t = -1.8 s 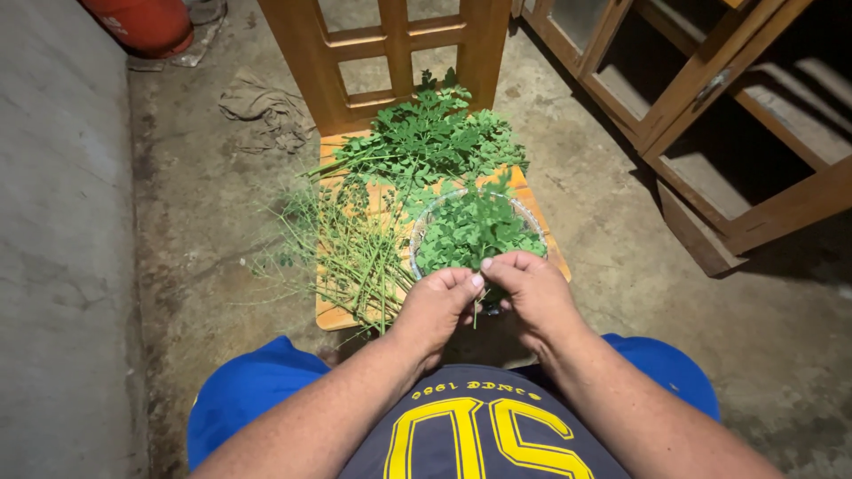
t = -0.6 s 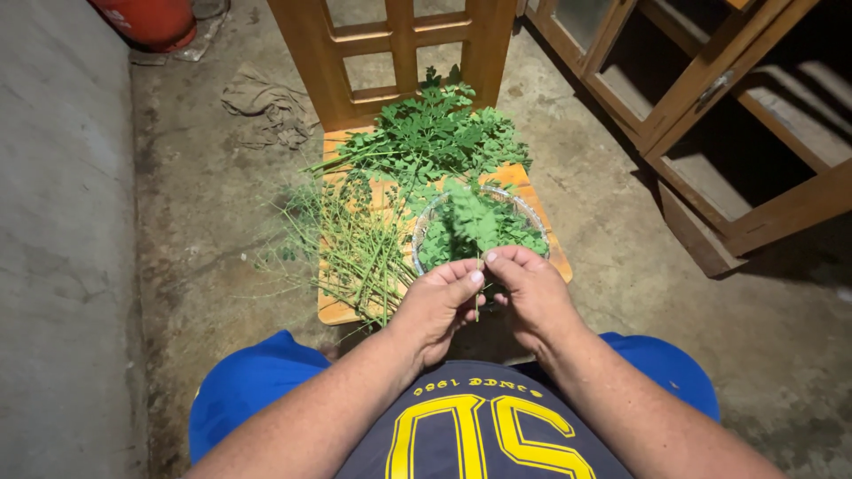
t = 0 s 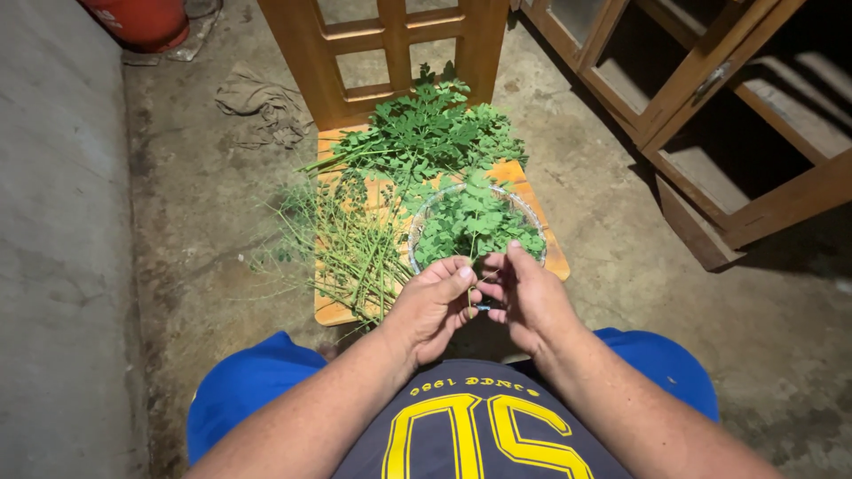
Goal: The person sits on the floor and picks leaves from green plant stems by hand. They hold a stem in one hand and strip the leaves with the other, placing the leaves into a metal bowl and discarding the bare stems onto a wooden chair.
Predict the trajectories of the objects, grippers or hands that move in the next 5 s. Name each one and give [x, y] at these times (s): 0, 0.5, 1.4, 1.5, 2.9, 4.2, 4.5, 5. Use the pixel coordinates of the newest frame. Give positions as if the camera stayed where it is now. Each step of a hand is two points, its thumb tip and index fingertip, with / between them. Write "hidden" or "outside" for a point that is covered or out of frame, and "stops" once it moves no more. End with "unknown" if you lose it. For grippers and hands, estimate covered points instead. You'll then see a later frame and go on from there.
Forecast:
small leafy green sprig: [473, 243] [466, 248] [461, 248] [460, 248] [455, 236] [473, 251] stops
right hand: [513, 244]/[488, 262] [491, 254]/[486, 266] [497, 247]/[495, 257] [499, 246]/[496, 256] [471, 284]/[475, 283] [493, 247]/[489, 251] [502, 244]/[496, 244] [503, 238]/[500, 244]

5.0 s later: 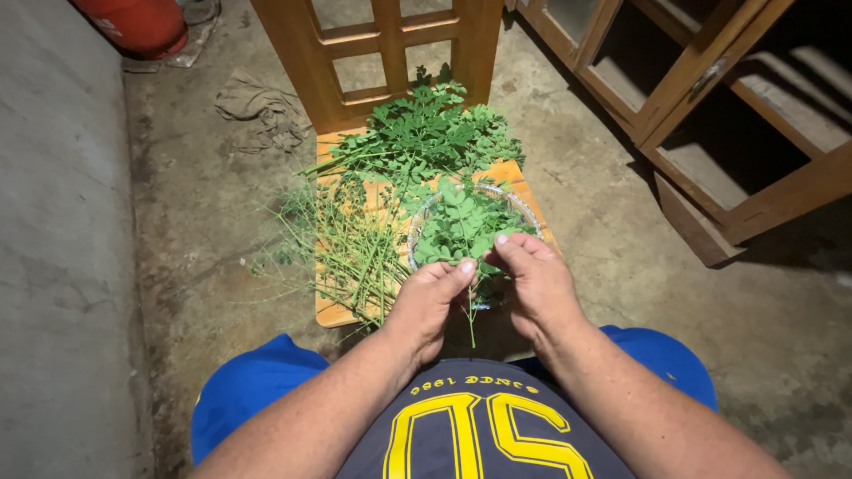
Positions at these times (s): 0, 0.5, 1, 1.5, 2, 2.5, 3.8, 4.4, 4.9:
small leafy green sprig: [470, 253] [473, 250] [472, 253] [471, 252] [466, 245] [481, 251] [460, 242] [462, 242] [464, 233]
left hand: [470, 263]/[470, 273] [471, 267]/[476, 274] [475, 270]/[472, 282] [472, 272]/[471, 267] [462, 266]/[468, 267] [471, 274]/[474, 278] [458, 262]/[461, 259] [457, 262]/[463, 261] [457, 251]/[463, 249]
right hand: [502, 237]/[500, 243] [508, 239]/[498, 256] [510, 241]/[506, 245] [499, 251]/[493, 245] [520, 241]/[505, 237] [485, 261]/[483, 264] [494, 245]/[495, 257] [507, 234]/[510, 244] [478, 261]/[476, 253]

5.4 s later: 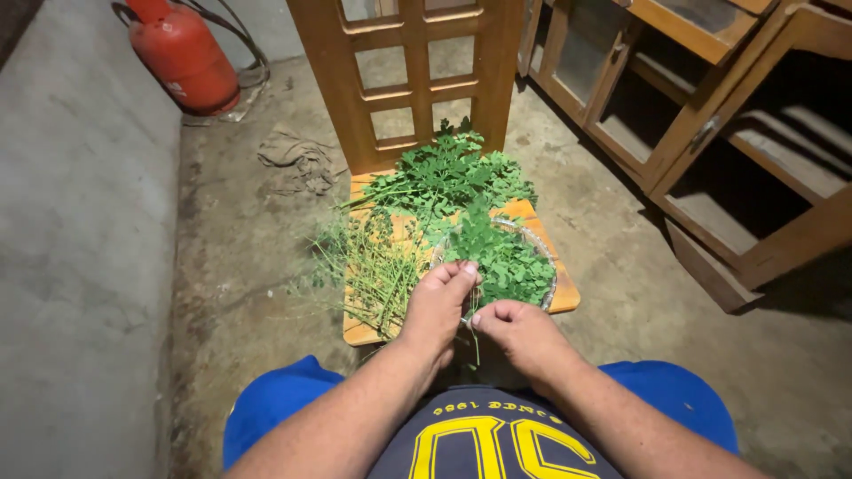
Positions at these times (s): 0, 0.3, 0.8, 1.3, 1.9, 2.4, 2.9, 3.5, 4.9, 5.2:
small leafy green sprig: [475, 266] [480, 274] [482, 279] [481, 279] [475, 292] [484, 292] stops
left hand: [471, 267]/[476, 272] [472, 274]/[477, 278] [478, 285]/[481, 291] [477, 283]/[479, 289] [472, 289]/[474, 293] [483, 300]/[484, 303] [482, 297]/[482, 302] [485, 295]/[487, 300] stops
right hand: [477, 321]/[475, 331] [493, 311]/[481, 322] [498, 276]/[492, 274] [510, 273]/[504, 277] [503, 289]/[498, 277] [504, 285]/[499, 290] [513, 277]/[504, 272] [518, 271]/[521, 279] [502, 284]/[498, 283] [502, 282]/[500, 285]

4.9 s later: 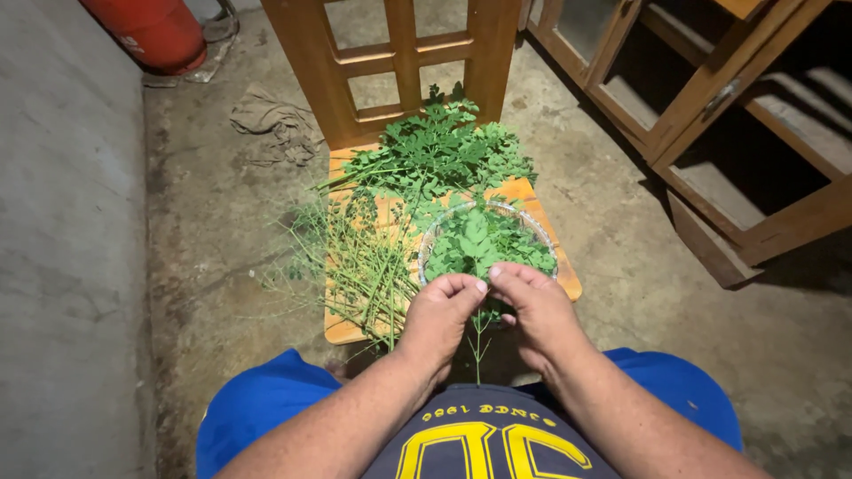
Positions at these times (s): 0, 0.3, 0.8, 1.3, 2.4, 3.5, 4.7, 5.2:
small leafy green sprig: [479, 277] [483, 279] [479, 280] [485, 283] [481, 281] [483, 280] [499, 291] [506, 267]
left hand: [482, 287]/[483, 286] [486, 290]/[486, 290] [480, 288]/[484, 288] [486, 293]/[488, 294] [484, 290]/[485, 291] [480, 290]/[487, 296] [496, 302]/[498, 297] [500, 268]/[497, 279]
right hand: [499, 273]/[494, 272] [499, 271]/[497, 274] [512, 264]/[502, 265] [522, 258]/[517, 260] [516, 261]/[507, 261] [512, 267]/[504, 259] [519, 255]/[515, 264] [528, 248]/[523, 257]

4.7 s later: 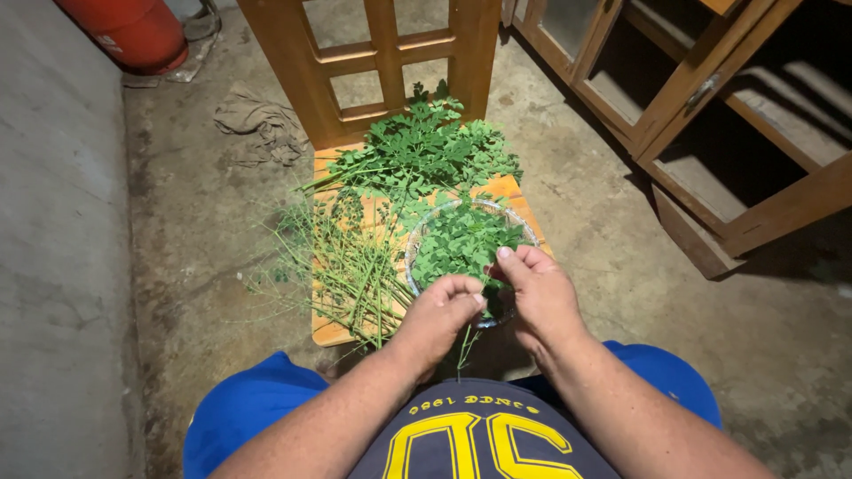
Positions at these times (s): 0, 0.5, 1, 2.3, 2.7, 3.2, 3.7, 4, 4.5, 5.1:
small leafy green sprig: [485, 287] [491, 262] [470, 277] [479, 283] hidden hidden hidden hidden hidden hidden
large leafy green branch: [419, 142] [419, 142] [419, 142] [419, 142] [419, 142] [419, 142] [410, 135] [426, 72] [532, 55] [539, 218]
left hand: [482, 298]/[484, 293] [485, 264]/[482, 275] [465, 278]/[467, 284] [470, 285]/[468, 290] [349, 232]/[354, 225] [360, 203]/[335, 187] [389, 209]/[391, 211] [412, 176]/[407, 175] [439, 208]/[432, 204] [452, 330]/[447, 320]
right hand: [504, 251]/[500, 259] [512, 244]/[507, 253] [515, 248]/[500, 259] [496, 263]/[500, 277] [496, 285]/[502, 247] [472, 302]/[470, 267] [472, 301]/[471, 269] [473, 296]/[472, 267] [509, 259]/[508, 237] [519, 260]/[513, 257]

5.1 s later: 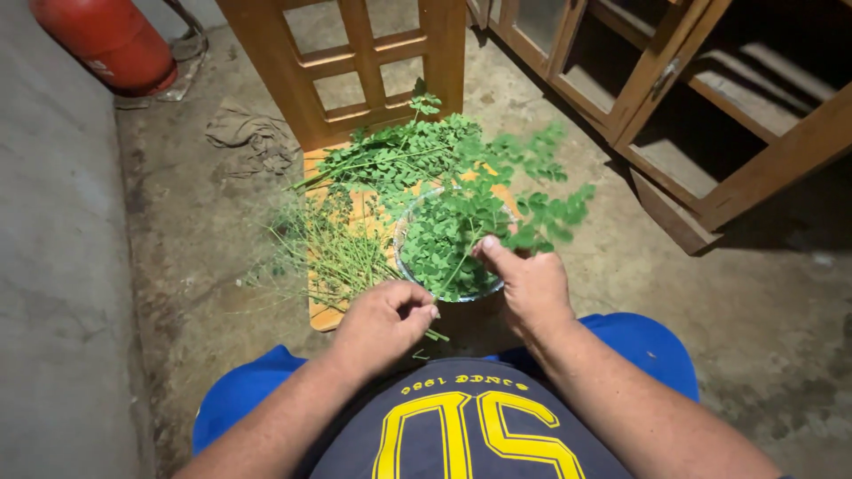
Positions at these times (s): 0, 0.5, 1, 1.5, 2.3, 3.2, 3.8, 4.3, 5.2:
large leafy green branch: [499, 200] [473, 188] [432, 169] [368, 170] stops
dark green leafy side sprig: hidden [543, 265] [532, 269] [521, 268] [470, 243] [458, 245] [443, 240] [434, 249] [441, 248]
left hand: [431, 311]/[427, 304] [446, 314]/[442, 301] [419, 245]/[419, 247] [392, 217]/[376, 194] [445, 280]/[450, 286] [451, 286]/[453, 292] [442, 283]/[447, 288] stops
right hand: [489, 243]/[484, 241] [493, 268]/[477, 245] [478, 269]/[471, 260] [460, 277]/[459, 266] [454, 275]/[452, 278] [449, 282]/[456, 286] [449, 272]/[449, 278] [468, 257]/[465, 262] [461, 260]/[471, 271]

